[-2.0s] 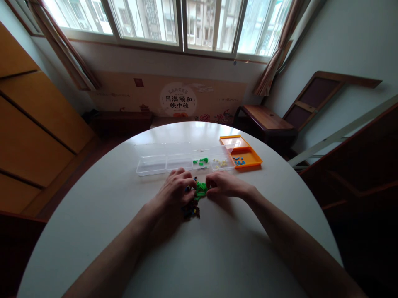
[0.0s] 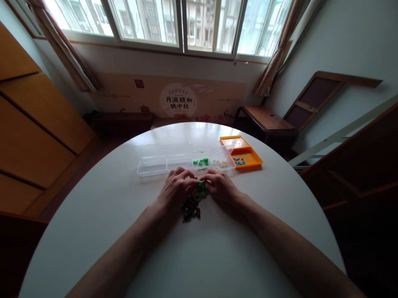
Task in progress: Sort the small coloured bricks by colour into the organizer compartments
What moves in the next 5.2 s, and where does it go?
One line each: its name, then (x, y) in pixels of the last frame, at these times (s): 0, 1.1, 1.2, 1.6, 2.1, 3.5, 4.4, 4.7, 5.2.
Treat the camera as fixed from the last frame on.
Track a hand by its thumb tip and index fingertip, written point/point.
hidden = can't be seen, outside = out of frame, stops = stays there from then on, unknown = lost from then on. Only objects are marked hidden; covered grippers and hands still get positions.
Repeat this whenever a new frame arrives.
small green brick: hidden (196, 182) (201, 178) (208, 161) hidden hidden hidden hidden hidden
small green brick: hidden hidden hidden hidden hidden hidden hidden (199, 183) (202, 174)
left hand: (198, 187)/(201, 185) (197, 181)/(193, 187) (195, 179)/(191, 185) (191, 184)/(195, 182) (191, 184)/(194, 185) (190, 186)/(192, 188) (196, 190)/(197, 191) (197, 184)/(196, 186) (193, 180)/(193, 179)
right hand: (205, 182)/(198, 181) (198, 183)/(200, 183) (201, 178)/(202, 178) (210, 166)/(206, 162) (203, 184)/(195, 184) (205, 186)/(196, 187) (209, 187)/(201, 188) (204, 183)/(199, 184) (203, 175)/(202, 174)

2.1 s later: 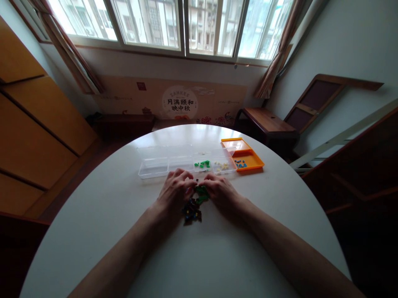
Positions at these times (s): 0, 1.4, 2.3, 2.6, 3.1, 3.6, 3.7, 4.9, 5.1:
small green brick: hidden hidden hidden (202, 186) (205, 176) (211, 166) hidden hidden hidden
right hand: (205, 187)/(198, 187) (208, 188)/(199, 190) (212, 190)/(204, 191) (207, 186)/(202, 187) (206, 177)/(205, 177) (213, 166)/(210, 165) (214, 170)/(211, 169) (203, 181)/(199, 182) (200, 183)/(195, 183)

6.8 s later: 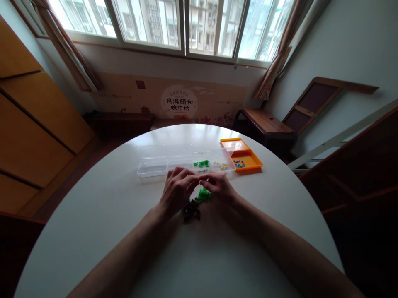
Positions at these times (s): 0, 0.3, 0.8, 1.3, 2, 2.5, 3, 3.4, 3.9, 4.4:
small green brick: (200, 181) (196, 180) (208, 161) hidden hidden hidden hidden hidden hidden hidden
small green brick: hidden hidden hidden hidden hidden (201, 181) (200, 182) (203, 170) (207, 162) hidden
left hand: (199, 182)/(198, 183) (196, 179)/(193, 182) (198, 184)/(196, 185) (197, 194)/(201, 193) (200, 186)/(199, 188) (202, 183)/(199, 181) (202, 184)/(199, 183) (200, 185)/(196, 182) (192, 188)/(199, 184) (198, 188)/(199, 190)
right hand: (201, 181)/(197, 180) (199, 182)/(195, 182) (209, 162)/(207, 160) (205, 185)/(202, 176) (202, 190)/(199, 185) (202, 182)/(199, 184) (200, 183)/(196, 184) (205, 172)/(202, 171) (209, 164)/(206, 161) (207, 176)/(203, 174)

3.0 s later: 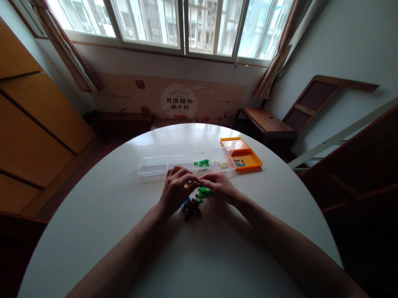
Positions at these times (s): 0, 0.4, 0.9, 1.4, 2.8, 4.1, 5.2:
small green brick: (199, 181) (202, 169) (206, 162) hidden hidden hidden hidden
left hand: (201, 183)/(198, 182) (199, 184)/(195, 181) (191, 187)/(198, 183) (197, 187)/(198, 189) (192, 183)/(197, 182) (199, 183)/(199, 185) (198, 193)/(198, 191)
right hand: (199, 182)/(195, 183) (204, 171)/(202, 170) (208, 164)/(205, 160) (206, 175)/(202, 173) (209, 163)/(205, 163) (207, 172)/(204, 173) (210, 162)/(208, 162)

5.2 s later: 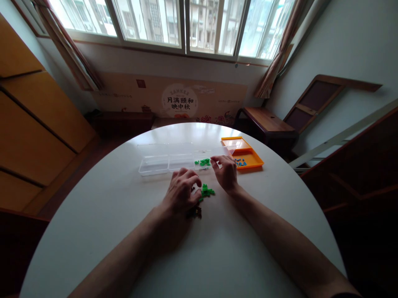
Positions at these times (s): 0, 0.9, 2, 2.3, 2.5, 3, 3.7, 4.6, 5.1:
long green brick: hidden (206, 184) (203, 173) (208, 159) (207, 160) hidden hidden hidden hidden
small green brick: hidden hidden hidden hidden hidden hidden (200, 172) (211, 163) hidden
left hand: (200, 191)/(200, 189) (203, 192)/(201, 190) (200, 177)/(200, 174) (194, 180)/(197, 180) (196, 186)/(198, 185) (200, 188)/(200, 190) (198, 178)/(197, 176) (192, 193)/(194, 195) (198, 187)/(198, 190)
right hand: (212, 160)/(210, 160) (209, 189)/(205, 185) (206, 175)/(204, 174) (210, 161)/(209, 159) (212, 160)/(211, 152) (212, 165)/(209, 165) (204, 172)/(202, 173) (214, 165)/(210, 165) (212, 168)/(208, 168)

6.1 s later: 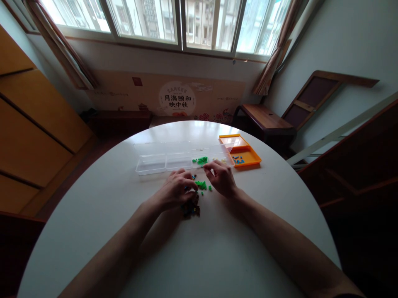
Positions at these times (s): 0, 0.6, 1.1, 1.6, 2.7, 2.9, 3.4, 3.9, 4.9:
small green brick: hidden (194, 177) (201, 163) hidden hidden hidden hidden hidden hidden
small green brick: hidden hidden hidden hidden (204, 184) (204, 184) (196, 178) (203, 158) hidden
left hand: (193, 192)/(197, 193) (193, 177)/(193, 179) (191, 173)/(191, 176) (193, 183)/(197, 180) (197, 184)/(197, 186) (197, 183)/(197, 185) (194, 176)/(195, 179) stops
right hand: (206, 169)/(203, 170) (197, 179)/(195, 180) (202, 163)/(200, 164) (206, 173)/(202, 172) (207, 185)/(203, 186) (206, 186)/(203, 186) (198, 180)/(198, 179) (204, 161)/(203, 160) (199, 177)/(197, 176)

